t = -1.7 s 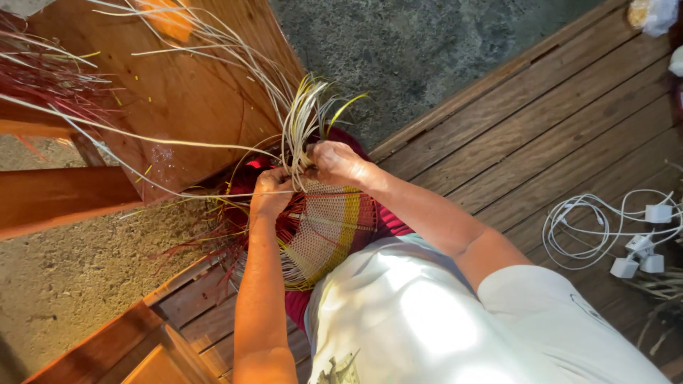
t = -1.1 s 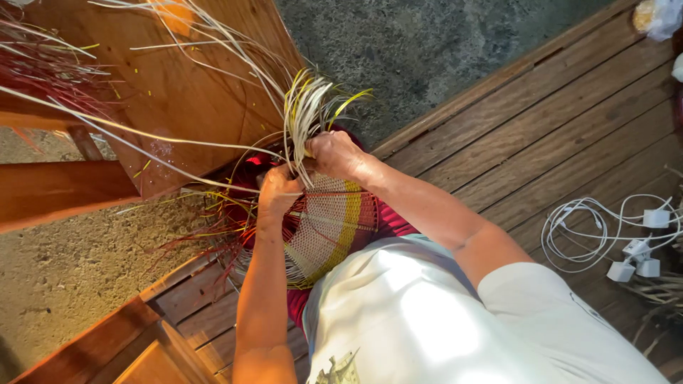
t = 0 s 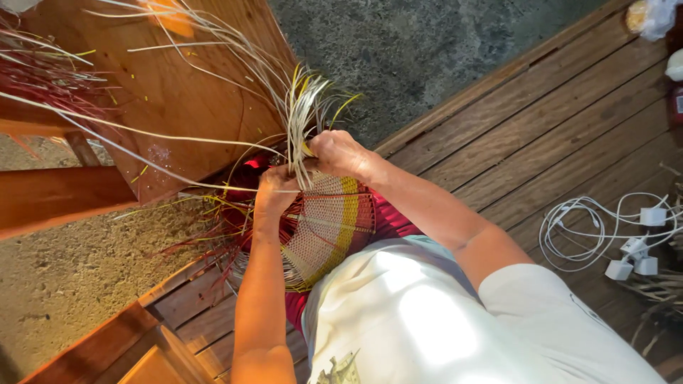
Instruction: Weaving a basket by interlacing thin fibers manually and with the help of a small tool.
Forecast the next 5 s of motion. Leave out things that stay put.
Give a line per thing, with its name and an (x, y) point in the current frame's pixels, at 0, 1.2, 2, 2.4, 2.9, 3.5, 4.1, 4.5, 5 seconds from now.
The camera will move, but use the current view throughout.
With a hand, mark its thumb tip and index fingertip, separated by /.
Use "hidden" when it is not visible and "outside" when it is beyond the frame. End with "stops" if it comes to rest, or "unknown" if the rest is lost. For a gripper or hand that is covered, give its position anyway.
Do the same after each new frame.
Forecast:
right hand: (305, 169)/(322, 160) (315, 167)/(322, 158) (315, 187)/(327, 177) (304, 166)/(320, 160) (307, 164)/(320, 157) (308, 165)/(317, 159) (316, 182)/(324, 172) (308, 169)/(315, 159) (311, 168)/(320, 160)

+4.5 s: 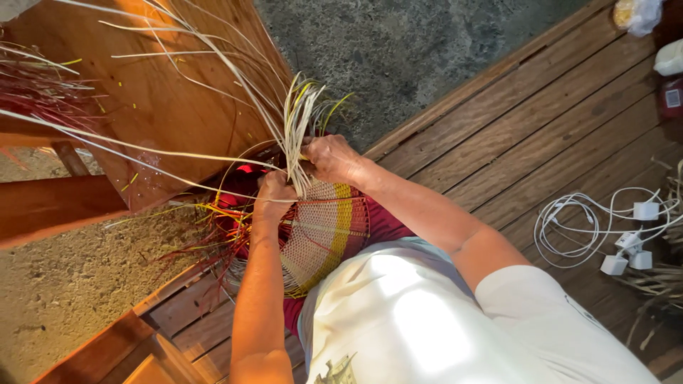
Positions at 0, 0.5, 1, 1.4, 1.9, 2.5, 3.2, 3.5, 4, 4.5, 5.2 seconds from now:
right hand: (301, 172)/(308, 163) (304, 172)/(312, 163) (307, 175)/(321, 166) (310, 183)/(316, 168) (303, 171)/(313, 159) (311, 182)/(325, 171) (297, 170)/(315, 160) (310, 173)/(316, 161) (308, 178)/(322, 167) (303, 170)/(317, 159) (312, 181)/(321, 171)

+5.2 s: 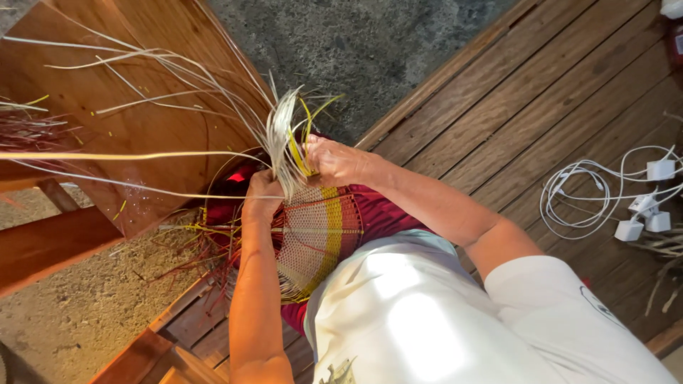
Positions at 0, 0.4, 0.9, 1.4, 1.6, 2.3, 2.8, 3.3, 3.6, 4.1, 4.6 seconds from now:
right hand: (303, 187)/(311, 174) (291, 169)/(303, 157) (294, 169)/(302, 157) (304, 186)/(315, 172) (296, 166)/(310, 156) (305, 170)/(303, 159) (311, 176)/(312, 162) (301, 172)/(309, 160) (300, 169)/(302, 158) (300, 168)/(312, 154) (302, 165)/(307, 155)

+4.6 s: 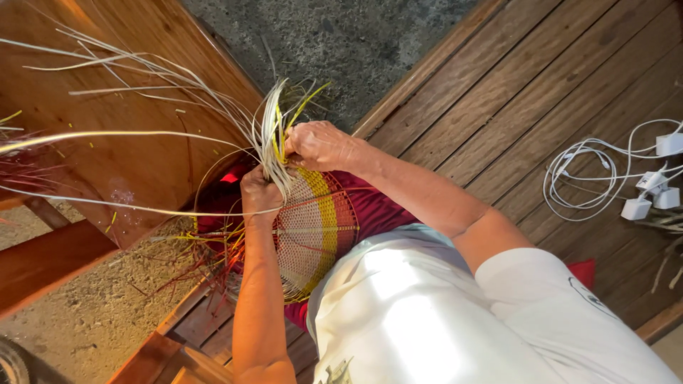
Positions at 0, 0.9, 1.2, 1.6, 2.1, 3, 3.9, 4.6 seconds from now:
right hand: (292, 166)/(296, 155) (287, 161)/(301, 150) (286, 165)/(298, 154) (297, 169)/(295, 159) (299, 173)/(299, 163) (285, 159)/(299, 148) (284, 155)/(298, 150) (287, 148)/(296, 147)

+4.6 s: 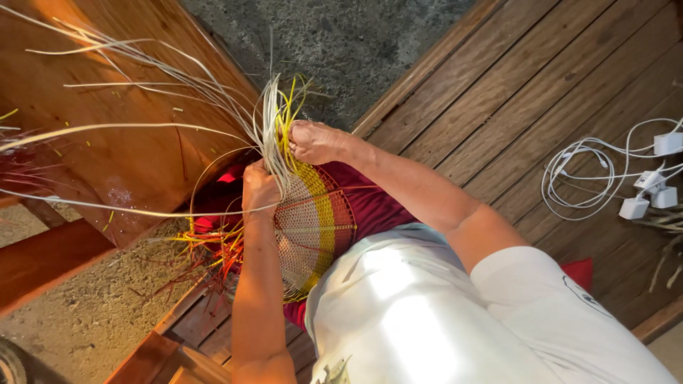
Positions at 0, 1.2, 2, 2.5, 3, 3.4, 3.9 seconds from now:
partly woven striped basket: (303, 225) (303, 225) (307, 239) (305, 239) (295, 250) (295, 248) (301, 250)
left hand: (291, 168)/(290, 164) (283, 168)/(283, 169) (284, 169)/(274, 156) (279, 168)/(268, 156) (280, 166)/(269, 153) (282, 159)/(274, 155) (254, 150)/(249, 154)
right hand: (284, 148)/(292, 147) (286, 138)/(293, 137) (294, 200)/(309, 187) (279, 204)/(279, 187) (278, 218)/(281, 207) (294, 235)/(299, 219) (302, 225)/(302, 224)

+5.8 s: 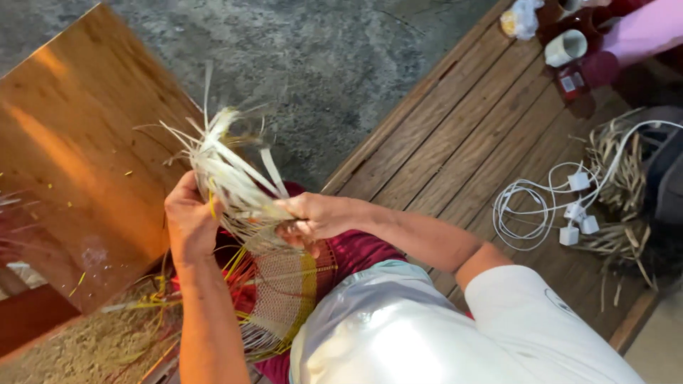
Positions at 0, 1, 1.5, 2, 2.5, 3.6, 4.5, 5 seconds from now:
partly woven striped basket: (277, 288) (277, 288) (275, 290) (278, 277) (277, 276) (277, 274) (284, 279) (284, 279)
left hand: (235, 186)/(218, 175) (175, 190)/(177, 184) (160, 196)/(167, 201) (152, 183)/(159, 205) (138, 193)/(138, 196) (239, 248)/(234, 251) (247, 260)/(243, 256) (250, 260)/(247, 261)
right hand: (302, 231)/(265, 226) (332, 265)/(336, 263) (362, 262)/(356, 254) (395, 233)/(390, 234) (412, 232)/(411, 235) (273, 199)/(269, 199) (292, 213)/(281, 212) (280, 218)/(265, 191)

